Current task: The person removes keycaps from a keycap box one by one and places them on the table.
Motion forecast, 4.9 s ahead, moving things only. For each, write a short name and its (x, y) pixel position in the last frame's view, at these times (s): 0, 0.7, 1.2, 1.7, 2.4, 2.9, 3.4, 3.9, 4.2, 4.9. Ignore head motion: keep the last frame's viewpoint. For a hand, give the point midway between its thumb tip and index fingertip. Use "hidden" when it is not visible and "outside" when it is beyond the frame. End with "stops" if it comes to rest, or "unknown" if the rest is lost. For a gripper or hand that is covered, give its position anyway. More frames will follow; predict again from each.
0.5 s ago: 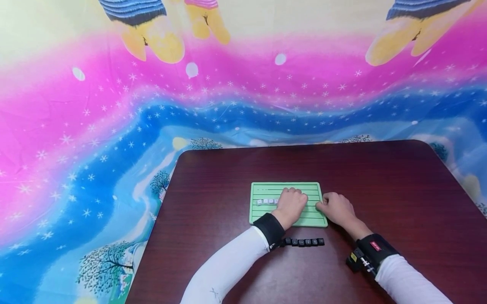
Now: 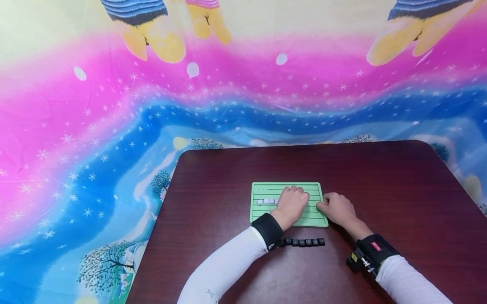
left hand: (306, 201) (306, 203) (308, 206) (309, 209) (315, 216) (319, 224) (325, 236) (328, 251) (327, 256) (328, 263)

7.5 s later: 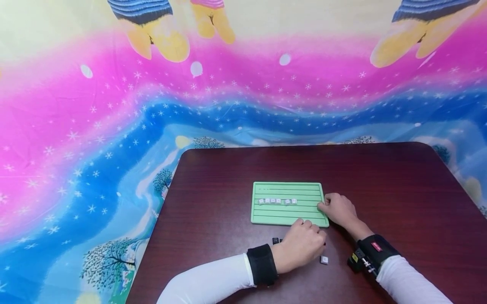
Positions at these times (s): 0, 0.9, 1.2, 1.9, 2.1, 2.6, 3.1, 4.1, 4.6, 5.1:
left hand: (324, 242) (313, 233) (311, 228) (306, 218) (304, 216) (300, 209) (299, 205) (295, 201) stops

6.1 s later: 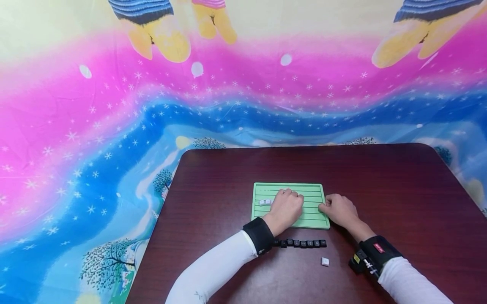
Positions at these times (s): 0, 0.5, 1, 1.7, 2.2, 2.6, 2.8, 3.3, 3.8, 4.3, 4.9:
left hand: (301, 203) (303, 207) (306, 211) (308, 218) (312, 224) (315, 231) (315, 233) (318, 243) (316, 256) stops

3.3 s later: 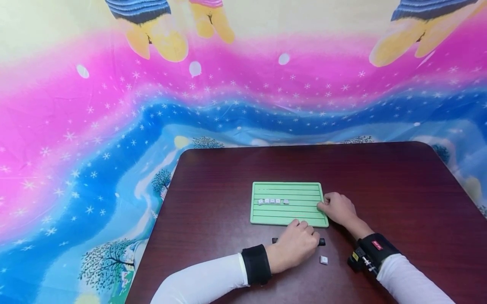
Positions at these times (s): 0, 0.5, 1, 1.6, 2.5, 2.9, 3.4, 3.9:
left hand: (316, 241) (315, 255) (314, 258) (313, 257) (318, 253) (318, 247) (314, 234) (306, 222)

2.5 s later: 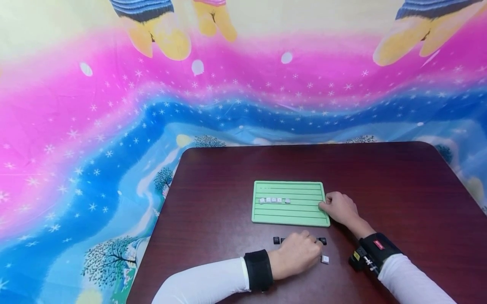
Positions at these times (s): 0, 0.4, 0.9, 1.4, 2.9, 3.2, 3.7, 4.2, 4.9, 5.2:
left hand: (320, 252) (320, 246) (316, 234) (308, 221) (288, 201) (288, 200) (291, 199) (289, 200) stops

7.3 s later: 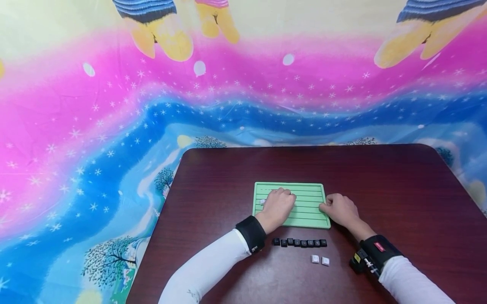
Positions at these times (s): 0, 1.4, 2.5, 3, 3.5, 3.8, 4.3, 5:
left hand: (295, 203) (303, 213) (307, 222) (309, 231) (311, 237) (311, 242) (309, 251) (306, 256)

